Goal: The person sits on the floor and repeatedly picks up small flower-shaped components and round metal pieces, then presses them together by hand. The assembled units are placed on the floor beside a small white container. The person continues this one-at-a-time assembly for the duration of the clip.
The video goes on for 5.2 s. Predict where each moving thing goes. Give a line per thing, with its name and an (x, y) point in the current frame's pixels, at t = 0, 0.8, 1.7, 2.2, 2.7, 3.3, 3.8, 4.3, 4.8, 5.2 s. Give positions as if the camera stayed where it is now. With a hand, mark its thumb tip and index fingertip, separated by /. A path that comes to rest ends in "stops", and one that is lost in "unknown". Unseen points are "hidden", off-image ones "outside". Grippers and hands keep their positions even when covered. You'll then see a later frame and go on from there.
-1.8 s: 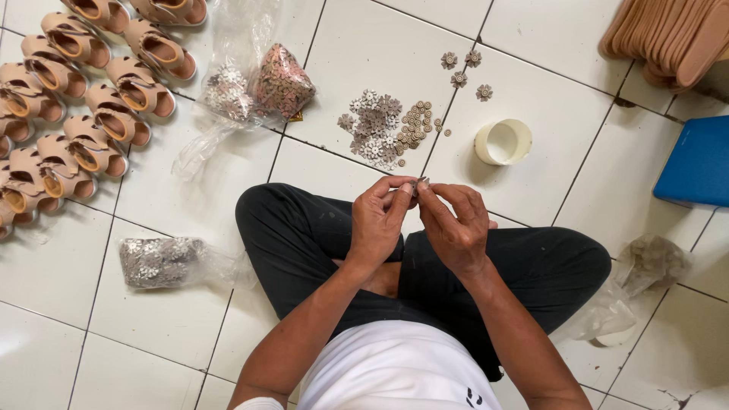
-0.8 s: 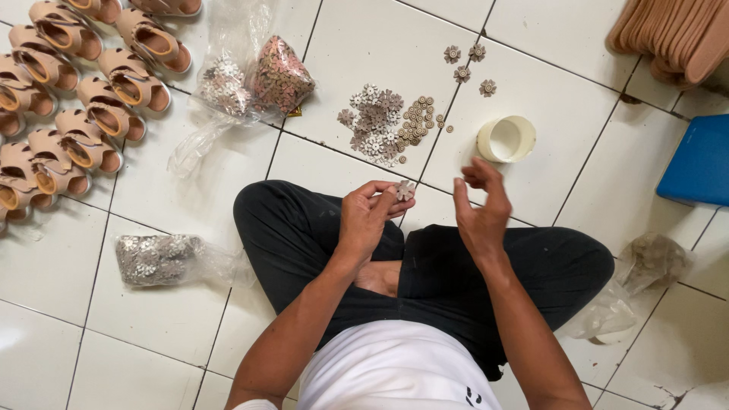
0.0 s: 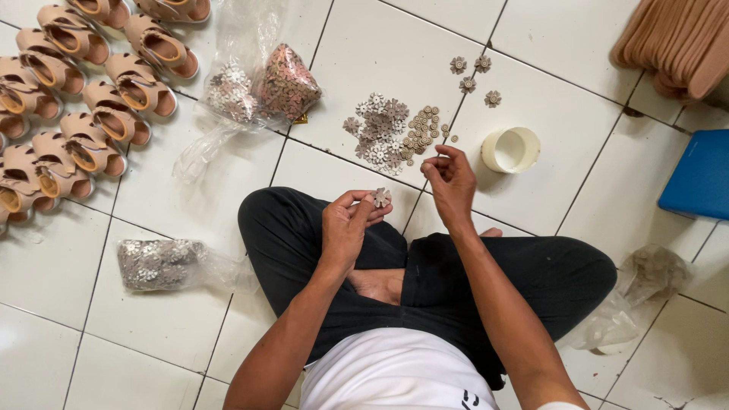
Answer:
flower-shaped ornament: (382, 197) (410, 203) (413, 206) (416, 206) (420, 209) (422, 209) (421, 211) (427, 224) stops
small round metal piece: (426, 166) (437, 215) (440, 216) (439, 215) (421, 210) (422, 209) (421, 211) (428, 224) stops
left hand: (371, 196)/(379, 196) (401, 201)/(410, 198) (404, 203)/(414, 201) (406, 203)/(415, 202) (412, 205)/(422, 201) (414, 207)/(424, 205) (409, 208)/(421, 206) (419, 220)/(425, 218) (423, 223)/(428, 222) (419, 220)/(430, 225)
right hand: (424, 160)/(435, 142) (443, 215)/(458, 187) (443, 216)/(457, 192) (443, 216)/(462, 187) (430, 214)/(448, 197) (423, 217)/(434, 202) (444, 207)/(461, 182) (434, 214)/(452, 185) stops

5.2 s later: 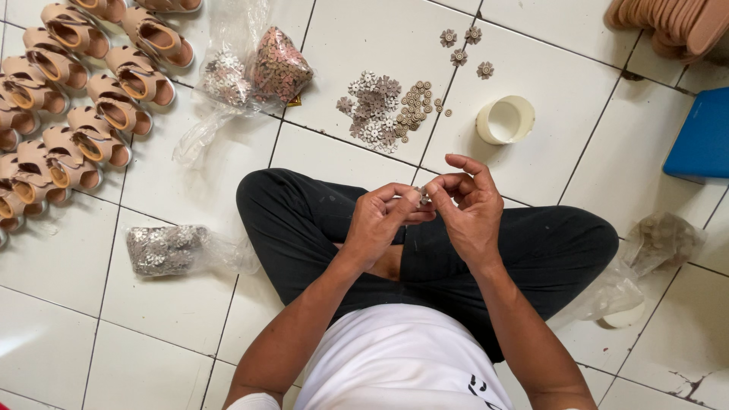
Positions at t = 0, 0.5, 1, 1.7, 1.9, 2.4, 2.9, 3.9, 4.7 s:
flower-shaped ornament: (424, 196) (418, 195) (423, 199) (419, 200) (420, 200) (421, 203) (422, 201) (461, 79) (457, 77)
small round metal piece: (424, 197) (419, 194) (423, 199) (419, 199) (420, 200) hidden hidden hidden (457, 77)
left hand: (413, 194)/(425, 199) (402, 188)/(421, 198) (418, 202)/(424, 201) (407, 194)/(423, 205) (418, 204)/(421, 206) (420, 207)/(423, 208) (419, 205)/(421, 208) (393, 201)/(395, 196) (373, 193)/(377, 217)
right hand: (432, 187)/(448, 158) (424, 193)/(441, 161) (431, 194)/(443, 164) (432, 193)/(444, 162) (433, 193)/(444, 165) (429, 198)/(442, 167) (431, 197)/(439, 170) (464, 70)/(474, 40) (406, 142)/(412, 109)

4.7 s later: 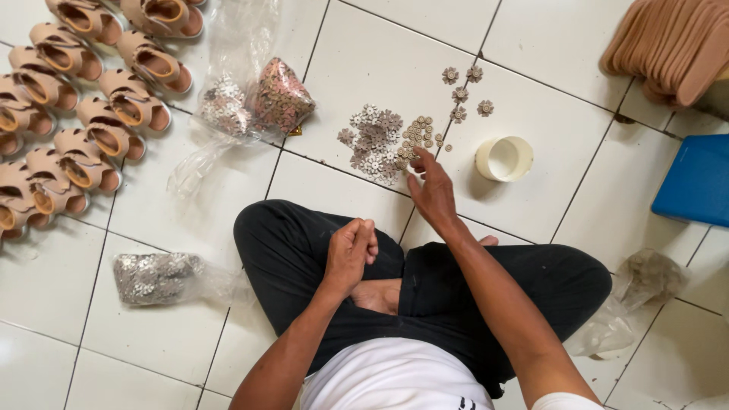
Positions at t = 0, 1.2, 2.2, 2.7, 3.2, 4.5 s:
flower-shaped ornament: hidden (381, 208) (407, 211) (412, 213) (414, 212) (382, 213)
left hand: (371, 222)/(374, 244) (376, 209)/(379, 203) (398, 212)/(405, 202) (404, 218)/(411, 207) (405, 221)/(412, 210) (370, 218)/(377, 208)
right hand: (404, 171)/(412, 139) (465, 167)/(487, 149) (420, 232)/(421, 219) (422, 230)/(415, 216) (421, 230)/(415, 216) (444, 139)/(444, 116)

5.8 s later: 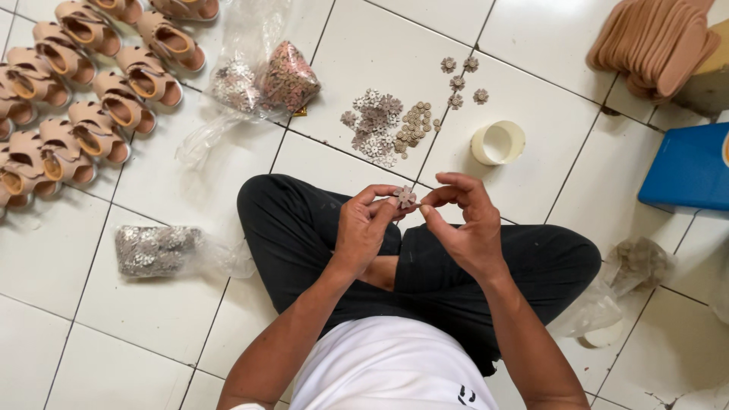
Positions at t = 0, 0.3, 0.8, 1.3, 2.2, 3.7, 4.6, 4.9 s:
flower-shaped ornament: (406, 197) (406, 199) (411, 198) (413, 201) (413, 211) (420, 195) (431, 87) (431, 87)
small round metal piece: (419, 205) (407, 200) (412, 198) (413, 201) (414, 211) (420, 195) (431, 87) (431, 87)
left hand: (395, 199)/(403, 191) (400, 201)/(409, 192) (404, 201)/(414, 194) (403, 204)/(415, 197) (414, 216)/(418, 215) (396, 202)/(403, 193) (402, 198)/(406, 188) (432, 216)/(446, 212)
right hand: (425, 210)/(441, 178) (418, 204)/(431, 177) (415, 206)/(432, 181) (424, 207)/(440, 184) (425, 208)/(439, 179) (433, 197)/(449, 172) (436, 144)/(435, 129) (443, 199)/(445, 156)

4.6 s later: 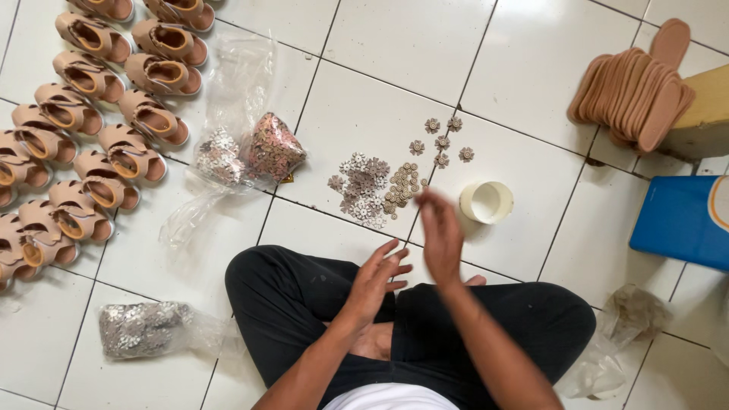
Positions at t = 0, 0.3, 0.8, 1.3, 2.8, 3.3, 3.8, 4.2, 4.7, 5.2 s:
flower-shaped ornament: hidden hidden hidden hidden (390, 248) (403, 253) (402, 253) (400, 253) (387, 250) (358, 251)
left hand: (394, 256)/(399, 240) (426, 276)/(440, 264) (373, 263)/(371, 275) (367, 249)/(370, 247) (380, 248)/(389, 245) (394, 254)/(402, 250) (395, 257)/(403, 250) (394, 257)/(402, 253) (376, 251)/(386, 250) (347, 252)/(359, 253)
right hand: (425, 205)/(423, 188) (435, 271)/(435, 222) (391, 205)/(407, 174) (383, 204)/(388, 168) (471, 230)/(474, 223) (412, 267)/(404, 259) (410, 267)/(403, 258) (409, 270)/(405, 261) (427, 235)/(438, 214) (391, 209)/(395, 184)

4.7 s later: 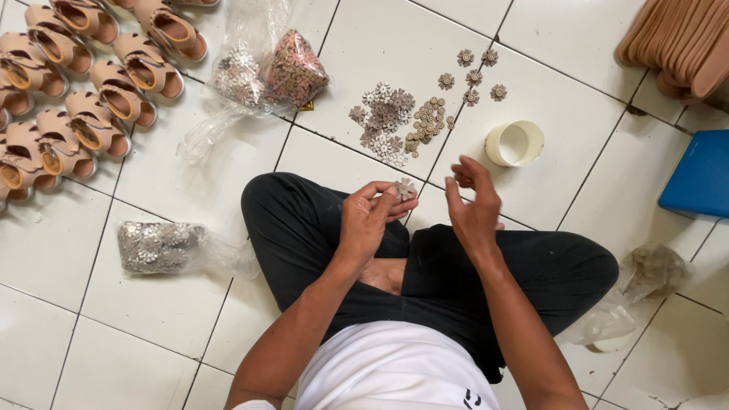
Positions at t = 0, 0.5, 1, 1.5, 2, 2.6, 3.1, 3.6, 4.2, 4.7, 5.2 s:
flower-shaped ornament: (404, 189) (374, 189) (378, 189) (409, 195) (417, 200) (416, 200) (421, 204) (421, 209) (422, 213) stops
small round metal piece: hidden hidden (420, 168) (424, 204) (417, 201) (416, 201) (422, 204) (422, 208) (425, 212) (427, 212) hidden
left hand: (394, 189)/(404, 190) (364, 189)/(375, 192) (367, 189)/(378, 192) (399, 193)/(410, 195) (405, 198)/(418, 197) (407, 201)/(420, 199) (410, 203)/(424, 202) (425, 216)/(427, 210) (401, 201)/(425, 211) (427, 217)/(431, 214) (421, 208)/(428, 213)
right hand: (447, 178)/(461, 157) (411, 152)/(417, 124) (420, 163)/(429, 147) (428, 207)/(451, 178) (431, 204)/(451, 188) (418, 208)/(438, 189) (429, 206)/(446, 172) (436, 210)/(456, 178) (435, 210)/(455, 181) (442, 210)/(458, 181) (433, 205)/(449, 177)

